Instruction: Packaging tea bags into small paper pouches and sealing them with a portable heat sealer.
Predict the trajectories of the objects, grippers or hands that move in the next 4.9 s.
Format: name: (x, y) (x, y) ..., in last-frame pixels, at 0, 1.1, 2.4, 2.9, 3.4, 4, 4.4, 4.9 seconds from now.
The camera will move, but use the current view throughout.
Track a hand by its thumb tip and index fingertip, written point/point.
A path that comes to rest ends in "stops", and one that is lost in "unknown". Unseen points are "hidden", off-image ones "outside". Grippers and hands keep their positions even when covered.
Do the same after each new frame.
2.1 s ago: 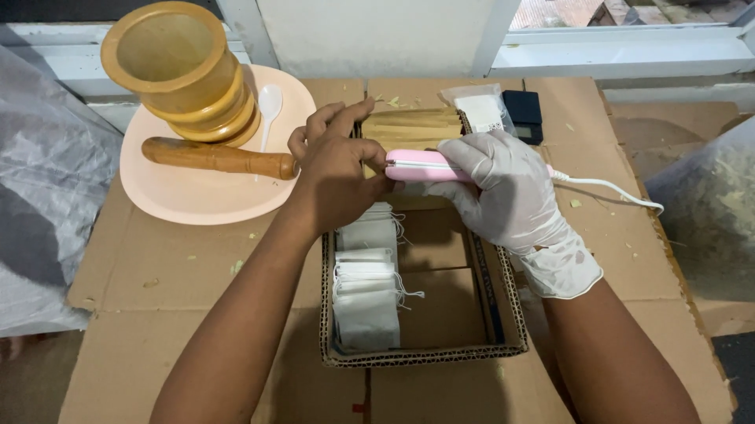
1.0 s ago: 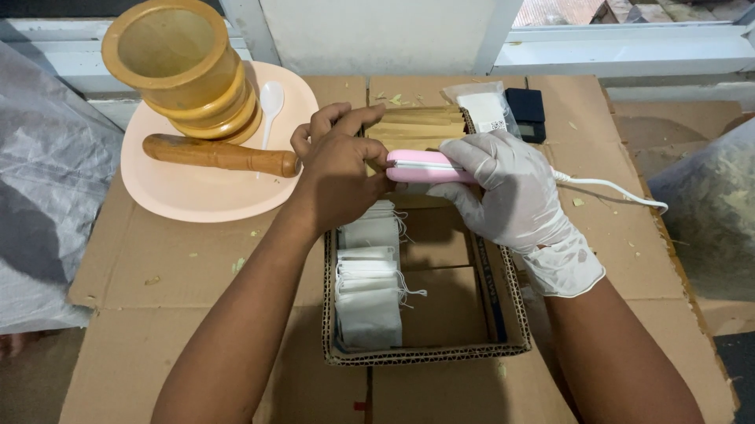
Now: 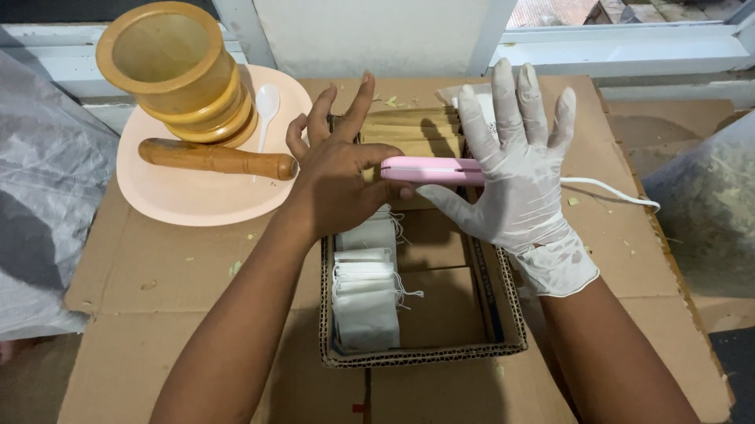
left hand: (406, 187)/(409, 184) (407, 187)/(404, 177) (412, 177)/(396, 162) (410, 176)/(397, 160) (410, 176)/(396, 154) stops
right hand: (419, 181)/(462, 92) (424, 183)/(449, 144) (437, 177)/(449, 141) stops

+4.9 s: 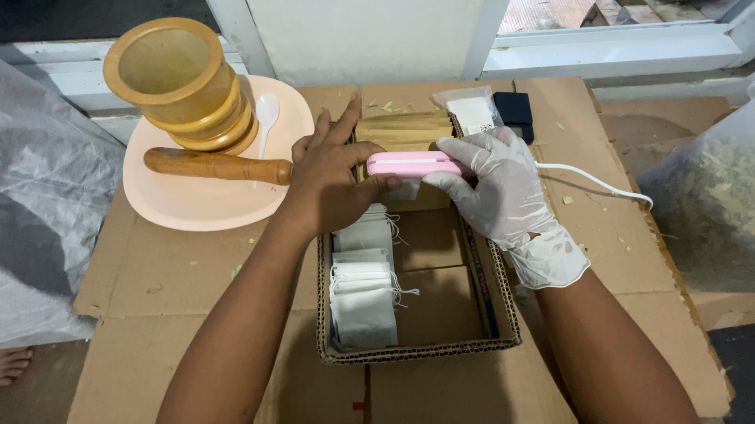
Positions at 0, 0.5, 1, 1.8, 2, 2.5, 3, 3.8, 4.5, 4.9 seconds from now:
left hand: (402, 181)/(390, 156) (408, 179)/(391, 163) (400, 176)/(371, 179) (405, 177)/(372, 178) (407, 177)/(370, 182) (401, 181)/(377, 177) (403, 180)/(376, 181) (399, 181)/(378, 183) (400, 182)/(380, 179) (402, 181)/(386, 177)

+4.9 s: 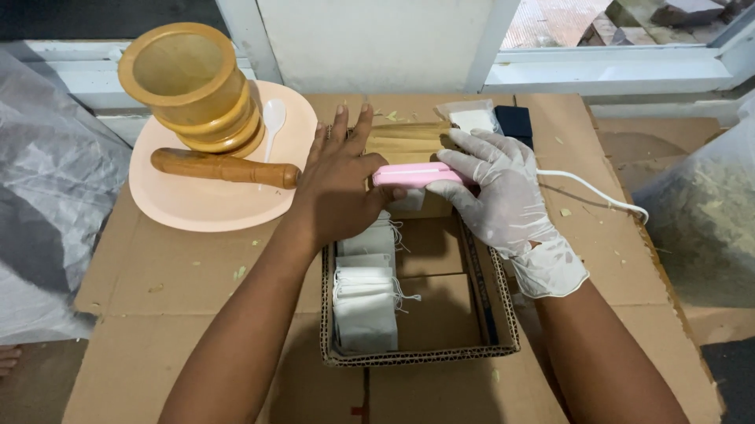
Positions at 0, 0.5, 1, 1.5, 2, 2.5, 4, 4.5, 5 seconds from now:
pink heat sealer: (444, 175) (443, 174) (443, 175) (443, 175) (443, 175) (444, 176) (476, 158) (580, 188) (583, 198)
left hand: (405, 189)/(390, 184) (404, 190)/(387, 185) (405, 188)/(388, 185) (408, 188)/(387, 186) (402, 192)/(386, 186) (403, 191)/(385, 188) (414, 185)/(393, 132) (547, 203)/(523, 178) (602, 218)/(609, 168)
right hand: (433, 187)/(440, 156) (433, 187)/(440, 155) (432, 187)/(439, 154) (433, 187)/(440, 153) (433, 188)/(440, 153) (431, 187)/(439, 157) (467, 179)/(481, 129) (603, 181)/(593, 186) (590, 201)/(608, 180)

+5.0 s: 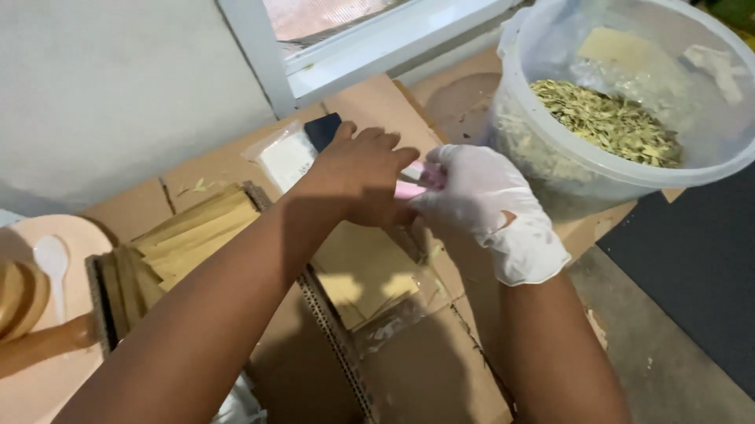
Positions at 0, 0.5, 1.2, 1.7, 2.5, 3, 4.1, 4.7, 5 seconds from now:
pink heat sealer: (422, 184) (401, 185) (440, 200) stops
kraft paper pouch: (366, 269) (366, 269) (361, 245) (361, 249) (172, 286) (142, 274) (166, 263) (183, 283) (147, 251)
left hand: (425, 216)/(417, 156) (384, 216)/(381, 188) (334, 252)/(319, 228) (332, 262)/(335, 183) (238, 331)/(4, 249) (234, 327)/(168, 269) (229, 293)/(120, 251) (130, 303)/(139, 298) (91, 290)/(93, 292)
right hand: (406, 206)/(421, 168) (383, 186)/(392, 170) (342, 263)/(359, 214) (333, 221)/(328, 164) (208, 298)/(208, 295) (195, 279)/(193, 280) (189, 281)/(209, 280) (159, 311)/(135, 275) (216, 260)/(203, 216)

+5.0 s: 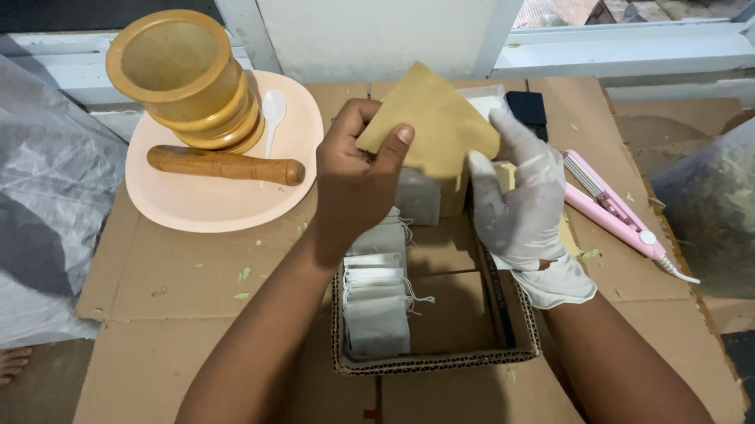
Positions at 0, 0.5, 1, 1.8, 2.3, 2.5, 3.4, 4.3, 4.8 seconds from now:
kraft paper pouch: (429, 122) (425, 155) (414, 152) (408, 158) stops
left hand: (405, 127)/(394, 132) (409, 155)/(466, 127) (442, 177)/(422, 101) (447, 177)/(455, 122) (442, 191)/(441, 132) (431, 184)/(439, 132) (433, 187)/(440, 133) (437, 188)/(435, 127) (440, 188)/(442, 135)
right hand: (480, 153)/(501, 112) (478, 161)/(512, 103) (448, 173)/(455, 137) (446, 178)/(452, 158) (442, 179)/(445, 154) (438, 185)/(442, 155) (438, 187)/(451, 150) (437, 185)/(443, 149) (440, 184)/(449, 147)

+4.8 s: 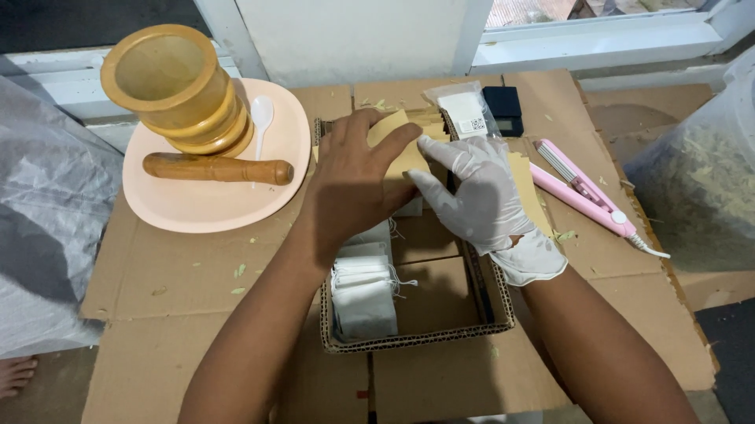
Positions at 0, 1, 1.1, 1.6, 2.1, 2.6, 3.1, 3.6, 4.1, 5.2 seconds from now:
kraft paper pouch: (383, 155) (388, 149) (388, 147) (391, 152) (395, 154) (395, 155) (395, 155) (392, 150) (400, 153) (396, 138)
left hand: (417, 178)/(415, 128) (410, 182)/(430, 132) (404, 176)/(435, 136) (409, 175)/(434, 145) (422, 183)/(438, 147) (418, 193)/(422, 152) (413, 180)/(414, 144) (399, 179)/(406, 110) (406, 158)/(403, 115) (395, 183)/(379, 102)
right hand: (417, 174)/(423, 140) (430, 166)/(434, 121) (427, 161)/(439, 115) (425, 165)/(439, 104) (427, 162)/(441, 117) (420, 162)/(438, 110) (416, 174)/(423, 154) (422, 170)/(434, 172) (433, 159)/(425, 158) (441, 125)/(441, 146)

